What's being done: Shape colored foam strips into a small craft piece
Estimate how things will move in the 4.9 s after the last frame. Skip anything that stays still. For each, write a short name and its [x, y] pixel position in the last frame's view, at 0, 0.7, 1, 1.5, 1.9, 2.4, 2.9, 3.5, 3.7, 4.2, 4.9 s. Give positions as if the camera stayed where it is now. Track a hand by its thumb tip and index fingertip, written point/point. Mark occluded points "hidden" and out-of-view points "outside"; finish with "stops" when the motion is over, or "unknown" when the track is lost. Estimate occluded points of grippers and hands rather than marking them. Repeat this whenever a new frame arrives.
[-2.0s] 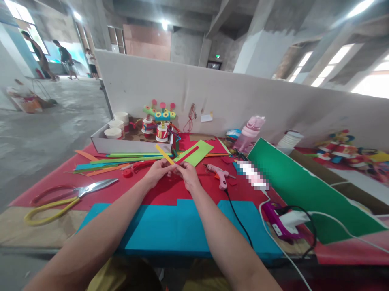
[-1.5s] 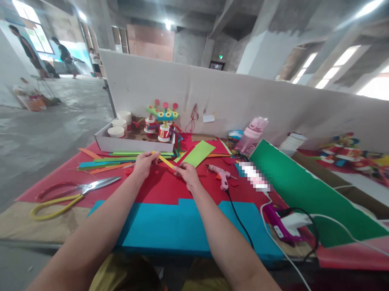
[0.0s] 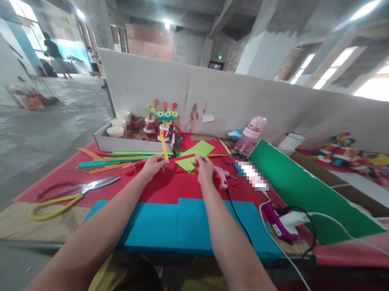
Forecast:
joined yellow and red foam strips: [167, 159] [172, 161] [169, 161] [171, 161] [172, 161] [175, 161] stops
left hand: [171, 160]/[166, 164] [176, 163]/[171, 166] [173, 161]/[167, 164] [173, 162]/[170, 165] [175, 162]/[172, 167] [178, 164]/[175, 166] [176, 161]/[173, 165] [175, 163]/[172, 166] [176, 164]/[173, 166] [178, 164]/[177, 166] [175, 161]/[174, 164]
right hand: [196, 155]/[198, 158] [174, 161]/[174, 163] [204, 152]/[199, 158] [171, 162]/[172, 165] [174, 164]/[174, 166] [177, 163]/[176, 167] [176, 163]/[175, 166] [176, 162]/[176, 164] [176, 162]/[175, 164] [179, 161]/[177, 163] [175, 162]/[175, 165]

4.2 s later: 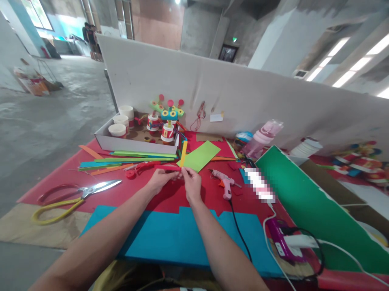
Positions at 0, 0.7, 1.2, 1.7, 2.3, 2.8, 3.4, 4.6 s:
left hand: [180, 173]/[180, 173] [178, 169]/[177, 170] [178, 169]/[177, 172] [177, 172]/[176, 173] [178, 171]/[176, 173] [177, 169]/[174, 172] [155, 152]/[152, 154] [178, 170]/[177, 173]

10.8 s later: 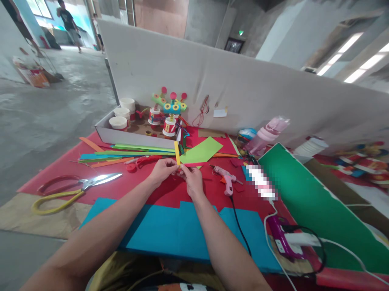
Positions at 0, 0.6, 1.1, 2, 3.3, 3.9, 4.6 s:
right hand: [182, 164]/[182, 167] [203, 158]/[200, 160] [181, 164]/[182, 166] stops

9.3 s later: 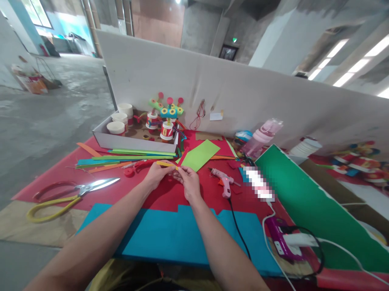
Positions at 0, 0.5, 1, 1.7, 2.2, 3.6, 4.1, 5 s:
joined yellow and red foam strips: [175, 166] [176, 167] [176, 166] [178, 166] [176, 167] [181, 171] [180, 170] [182, 173]
left hand: [177, 168]/[175, 168] [177, 168]/[175, 170] [174, 164]/[171, 168] [169, 158]/[171, 167] [177, 169]/[177, 171] [178, 172]/[180, 173] [180, 171]/[180, 173] [183, 175]/[180, 177]
right hand: [178, 167]/[180, 168] [177, 168]/[178, 170] [178, 167]/[180, 170] [178, 166]/[180, 168] [177, 166]/[179, 167] [182, 173]/[184, 174] [181, 174]/[184, 176] [184, 175]/[185, 178]

